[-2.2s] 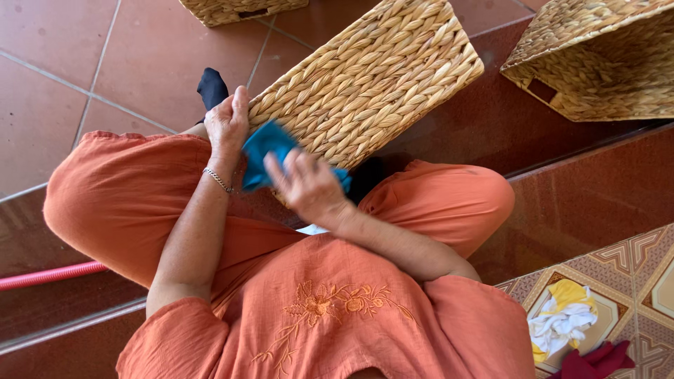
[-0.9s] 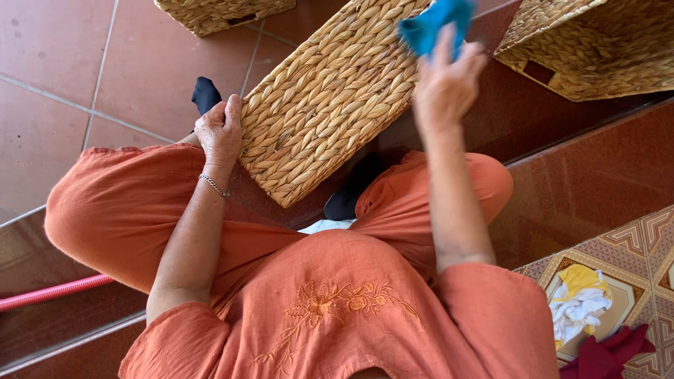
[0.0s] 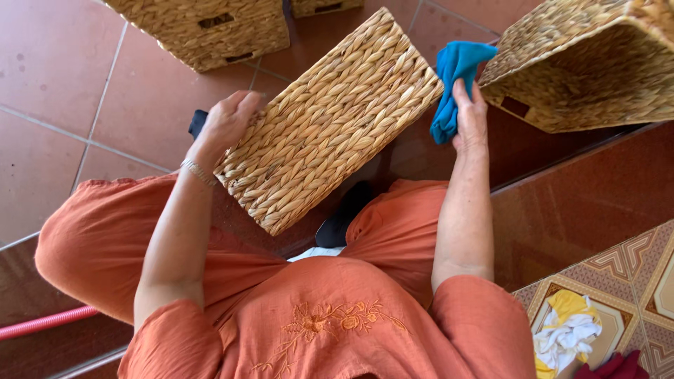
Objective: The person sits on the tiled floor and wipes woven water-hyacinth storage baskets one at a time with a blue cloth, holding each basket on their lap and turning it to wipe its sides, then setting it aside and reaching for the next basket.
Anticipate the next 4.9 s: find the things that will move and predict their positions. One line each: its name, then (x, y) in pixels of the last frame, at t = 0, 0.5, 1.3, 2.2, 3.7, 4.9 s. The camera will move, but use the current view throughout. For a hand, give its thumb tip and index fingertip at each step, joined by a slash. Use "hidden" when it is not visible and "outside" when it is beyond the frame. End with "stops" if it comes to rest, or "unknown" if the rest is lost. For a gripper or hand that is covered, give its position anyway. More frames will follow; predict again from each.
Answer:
woven water-hyacinth basket: (329, 122) (353, 103) (343, 101) (331, 112) (327, 111) (350, 118)
blue cloth: (455, 86) (503, 72) (292, 217) outside (343, 43) (306, 94)
left hand: (256, 99)/(257, 104) (292, 73)/(293, 93) (272, 125)/(279, 127) (266, 100)/(280, 110) (250, 100)/(264, 109) (263, 138)/(283, 143)
right hand: (460, 77)/(459, 66) (502, 86)/(511, 64) (330, 222)/(309, 198) (369, 10)/outside (357, 76)/(369, 33) (349, 101)/(332, 72)

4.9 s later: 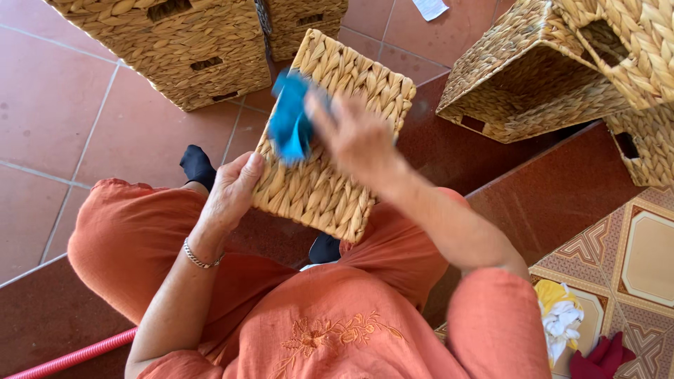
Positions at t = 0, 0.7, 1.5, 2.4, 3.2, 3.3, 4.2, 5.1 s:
woven water-hyacinth basket: (332, 137) (324, 136) (322, 126) (318, 115) (315, 117) (316, 117) (297, 148) (298, 150)
blue cloth: (295, 116) (316, 64) (339, 18) (277, 137) (252, 188) (255, 190) (310, 38) (315, 43)
left hand: (257, 158)/(274, 163) (243, 150)/(259, 157) (253, 138)/(268, 143) (240, 129)/(251, 137) (256, 90)/(279, 110) (258, 92)/(281, 112) (220, 88)/(274, 107) (206, 89)/(273, 105)
right hand: (331, 121)/(316, 96) (342, 81)/(339, 55) (339, 46)/(352, 3) (311, 145)/(300, 118) (295, 190)/(273, 158) (295, 185)/(269, 158) (332, 60)/(321, 29) (317, 80)/(321, 43)

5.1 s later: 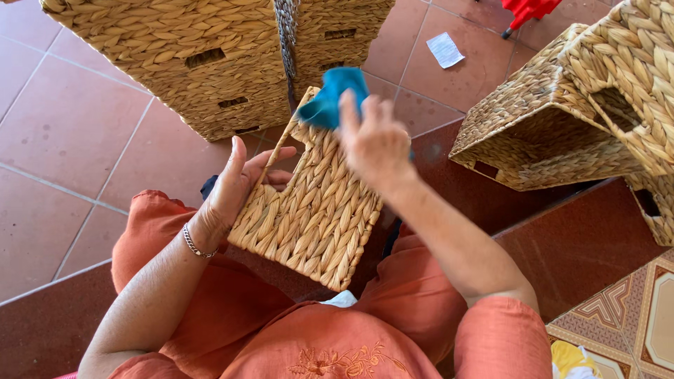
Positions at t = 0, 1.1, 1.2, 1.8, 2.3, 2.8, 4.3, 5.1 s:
woven water-hyacinth basket: (314, 195) (316, 189) (323, 182) (324, 189) (330, 176) (327, 169) (398, 174) (339, 197)
blue cloth: (337, 100) (356, 126) (382, 105) (334, 101) (267, 205) (278, 241) (523, 141) (386, 138)
left hand: (232, 136)/(293, 150) (231, 132)/(294, 143) (230, 132)/(294, 142) (235, 133)/(302, 140) (227, 132)/(298, 145) (224, 130)/(294, 138) (348, 164)/(358, 154) (271, 210)/(281, 219)
right hand: (337, 131)/(343, 101) (375, 144)/(368, 121) (387, 123)/(395, 89) (352, 112)/(347, 82) (308, 203)/(282, 187) (326, 236)/(299, 212) (526, 125)/(522, 118) (396, 156)/(397, 132)

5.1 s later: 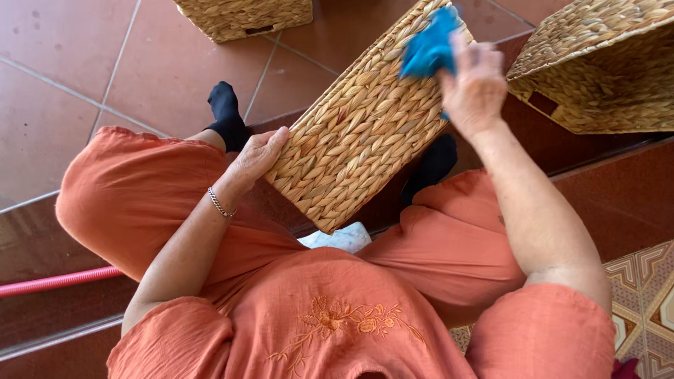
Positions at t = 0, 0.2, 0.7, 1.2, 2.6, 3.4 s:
woven water-hyacinth basket: (363, 121) (367, 113) (372, 107) (389, 107) (384, 106) (383, 108)
blue cloth: (432, 47) (419, 50) (377, 71) (309, 176) (312, 162) (309, 189)
right hand: (440, 74)/(448, 39) (416, 84)/(440, 45) (412, 86)/(390, 67) (334, 179)/(309, 163) (353, 162)/(331, 147) (344, 183)/(321, 170)

